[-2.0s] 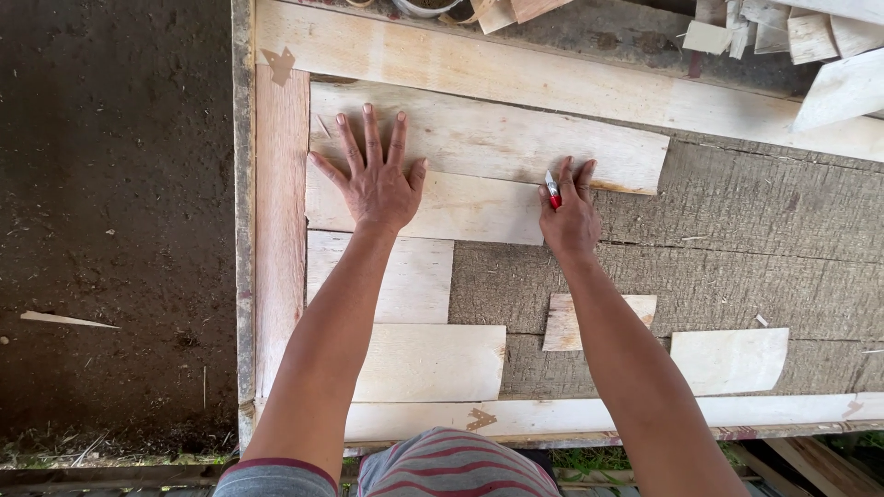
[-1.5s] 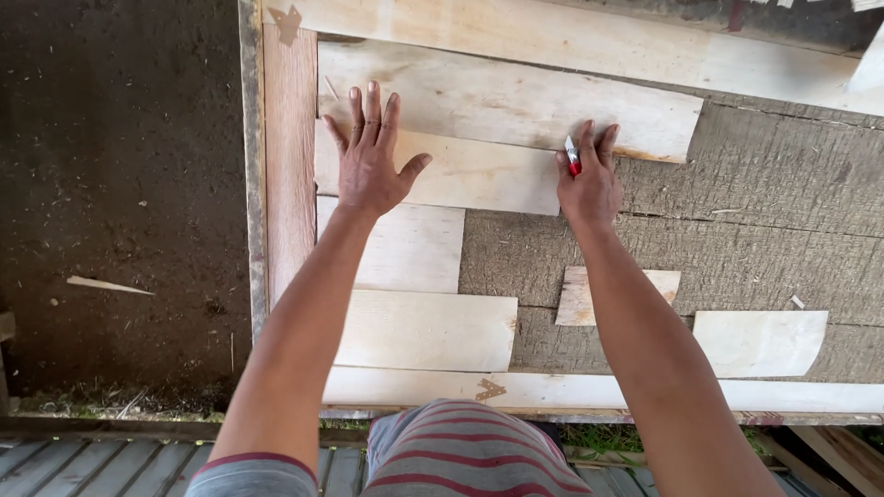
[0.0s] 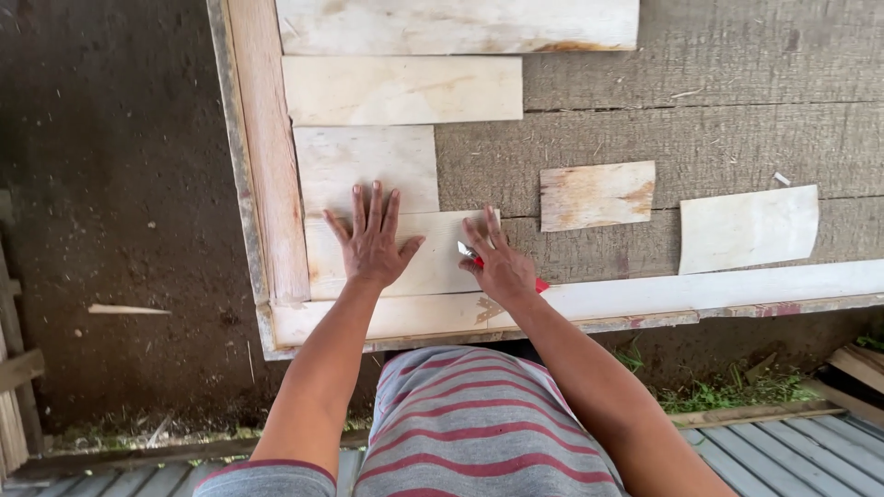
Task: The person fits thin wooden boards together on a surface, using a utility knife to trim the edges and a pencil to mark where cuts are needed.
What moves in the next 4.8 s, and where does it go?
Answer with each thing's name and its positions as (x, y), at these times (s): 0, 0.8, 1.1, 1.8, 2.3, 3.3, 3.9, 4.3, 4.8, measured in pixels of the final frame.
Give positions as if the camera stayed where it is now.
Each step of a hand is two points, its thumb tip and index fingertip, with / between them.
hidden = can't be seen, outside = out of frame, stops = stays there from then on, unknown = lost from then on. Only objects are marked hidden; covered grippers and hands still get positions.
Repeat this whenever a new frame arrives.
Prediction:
red utility knife: (478, 261) (616, 267) (723, 256) (801, 241) (797, 239) (663, 206) (677, 205) (706, 211) (711, 231)
short pale cream board: (749, 229) (749, 229) (749, 229) (750, 226) (737, 224) (554, 186) (531, 167) (543, 167) (546, 156)
small brown-stained board: (597, 196) (597, 196) (597, 196) (597, 196) (597, 196) (597, 196) (609, 199) (625, 197) (695, 156)
left hand: (420, 236)/(397, 190) (529, 235)/(511, 210) (624, 242)/(603, 226) (717, 245)/(673, 224) (702, 240)/(665, 224) (486, 208)/(465, 199) (566, 218)/(544, 208) (585, 214)/(554, 207) (573, 205)/(541, 197)
right hand: (459, 265)/(464, 220) (599, 264)/(614, 228) (707, 248)/(740, 226) (776, 234)/(825, 221) (773, 235)/(817, 220) (644, 207)/(654, 177) (654, 201)/(669, 183) (685, 191)/(687, 191) (741, 196)/(748, 197)

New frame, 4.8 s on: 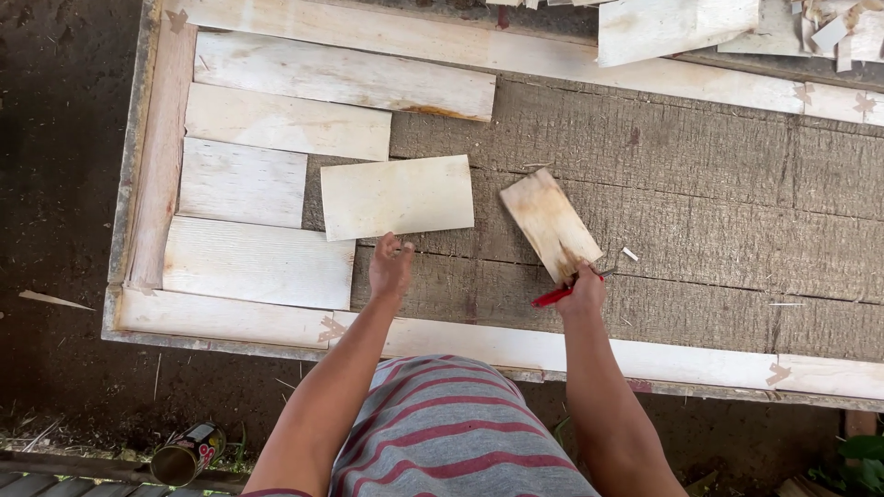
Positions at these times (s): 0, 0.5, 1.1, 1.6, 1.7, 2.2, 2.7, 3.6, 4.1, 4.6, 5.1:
red utility knife: (555, 294) (508, 270) (490, 237) (529, 300) (527, 311) (520, 311) stops
short pale cream board: (396, 197) (397, 194) (408, 194) (441, 252) (440, 264) (432, 281) stops
small brown-stained board: (550, 225) (526, 187) (535, 148) stops
left hand: (409, 242)/(390, 233) (338, 217)/(318, 209) (318, 197)/(331, 202) (319, 220)/(359, 234) (327, 229)/(361, 243) (328, 247)/(352, 263) (331, 250)/(348, 266) (350, 270)/(357, 245) stops
right hand: (581, 265)/(586, 267) (524, 230)/(529, 242) (474, 210)/(485, 206) (513, 272)/(518, 274) (510, 287)/(516, 288) (503, 301)/(507, 299) (497, 304)/(502, 300) (497, 306)/(502, 302) stops

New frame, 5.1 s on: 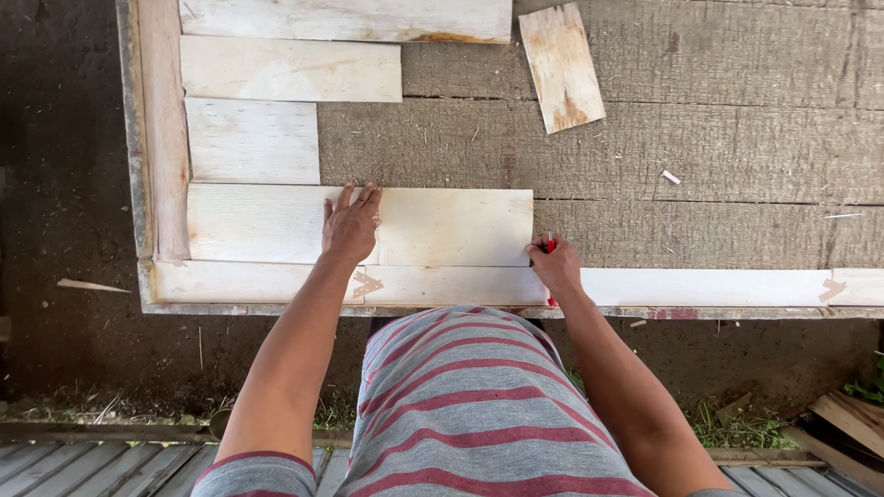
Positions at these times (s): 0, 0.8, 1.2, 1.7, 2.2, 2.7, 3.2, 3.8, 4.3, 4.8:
red utility knife: (550, 250) (550, 249) (523, 246) (524, 239) (590, 165) (601, 122) (613, 121) (626, 150) (647, 149) (632, 137)
small brown-stained board: (561, 68) (561, 68) (561, 68) (561, 68) (561, 68) (561, 68) (575, 67) (589, 70) (561, 89) (560, 93)
left hand: (375, 221)/(377, 191) (406, 245)/(384, 194) (406, 245)/(406, 204) (415, 241)/(405, 203) (449, 201)/(436, 175) (464, 191)/(456, 156) (464, 187)/(456, 156) (483, 161)/(461, 149) (490, 108)/(480, 121) (515, 110)/(507, 99)
right hand: (532, 250)/(535, 248) (532, 250)/(543, 250) (527, 250)/(515, 225) (527, 245)/(516, 224) (566, 160)/(600, 144) (568, 127)/(611, 113) (571, 125)/(627, 116) (624, 119)/(636, 114) (632, 128)/(638, 111) (615, 120)/(623, 108)

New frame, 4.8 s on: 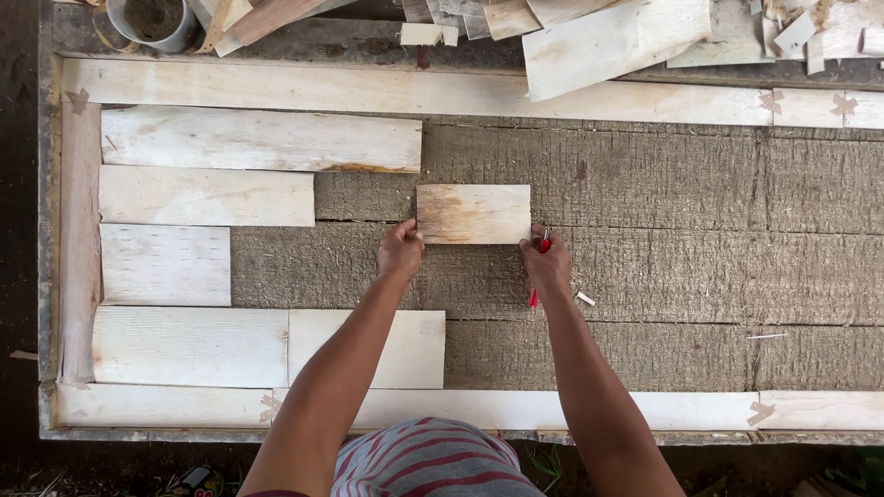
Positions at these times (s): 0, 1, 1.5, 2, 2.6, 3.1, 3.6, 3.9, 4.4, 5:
red utility knife: (540, 262) (553, 254) (568, 206) (555, 169) (552, 167) stops
small brown-stained board: (474, 214) (475, 233) (499, 178) (484, 146) stops
left hand: (421, 238)/(417, 224) (398, 218)/(409, 223) (423, 154)/(437, 162) (401, 115)/(421, 130) (413, 166)/(410, 137) (399, 178)/(417, 149) (420, 171)/(421, 150) stops
right hand: (522, 247)/(532, 233) (539, 244)/(539, 236) (553, 198)/(553, 192) (542, 162)/(542, 155) (539, 162)/(540, 151) (534, 164)/(538, 151) (533, 163)/(538, 149) (525, 163)/(535, 147) stops

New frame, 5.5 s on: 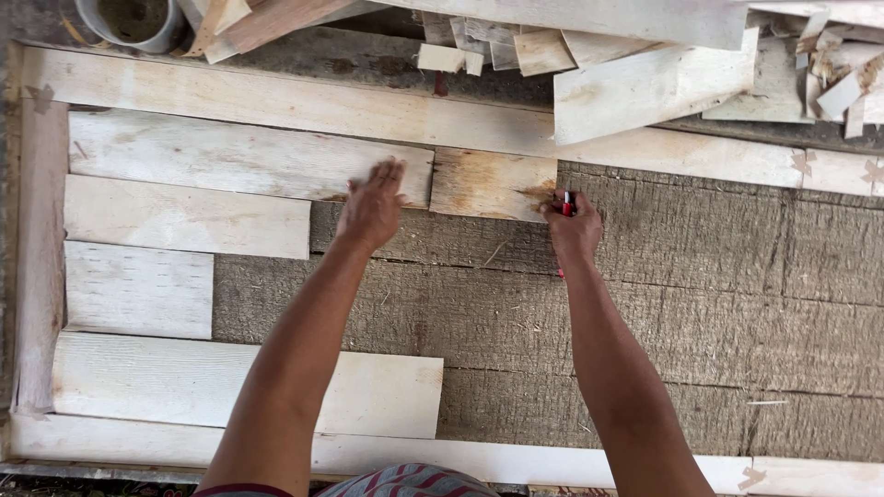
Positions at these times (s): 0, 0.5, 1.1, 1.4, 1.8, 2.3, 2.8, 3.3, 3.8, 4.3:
red utility knife: (566, 211) (569, 210) (571, 214) (576, 235) (536, 358) (507, 436) (529, 408) (634, 259) (639, 164) (627, 260)
long pale board with a chipped corner: (653, 88) (653, 88) (653, 88) (653, 88) (653, 88) (653, 88) (653, 88) (653, 88) (665, 75) (684, 219)
left hand: (403, 195)/(405, 165) (351, 194)/(359, 161) (370, 199)/(363, 161) (374, 208)/(367, 172) (420, 369)/(415, 327) (386, 440)/(382, 392) (422, 397)/(415, 364) (567, 237)/(534, 208) (561, 126)/(539, 112) (559, 226)/(570, 221)
right hand: (544, 211)/(556, 194) (547, 209)/(560, 192) (547, 212)/(561, 196) (559, 216)/(570, 207) (539, 323)/(538, 321) (510, 405)/(510, 398) (529, 369)/(527, 362) (654, 212)/(648, 207) (669, 116)/(663, 120) (680, 218)/(653, 210)

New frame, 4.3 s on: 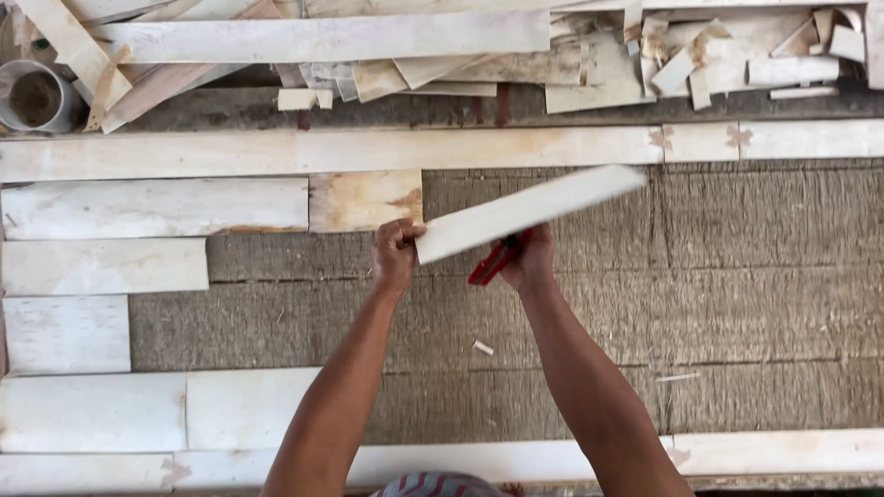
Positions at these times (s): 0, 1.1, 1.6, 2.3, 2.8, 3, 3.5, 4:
red utility knife: (496, 258) (521, 375) (509, 383) (524, 382) (478, 393) (472, 414) (489, 392) (497, 389)
long pale board with a chipped corner: (529, 213) (505, 332) (477, 332) (443, 326) (428, 281) (421, 272) (419, 322) (397, 317)
left hand: (417, 235)/(424, 229) (424, 367)/(424, 358) (394, 359)/(397, 351) (328, 298)/(332, 286) (429, 324)/(429, 313) (419, 315)/(420, 301) (377, 311)/(403, 298) (449, 334)/(453, 300)
right hand: (535, 211)/(513, 208) (527, 336)/(535, 334) (505, 343)/(513, 333) (533, 344)/(543, 337) (482, 361)/(484, 352) (459, 385)/(465, 368) (498, 348)/(494, 343) (495, 355)/(495, 352)

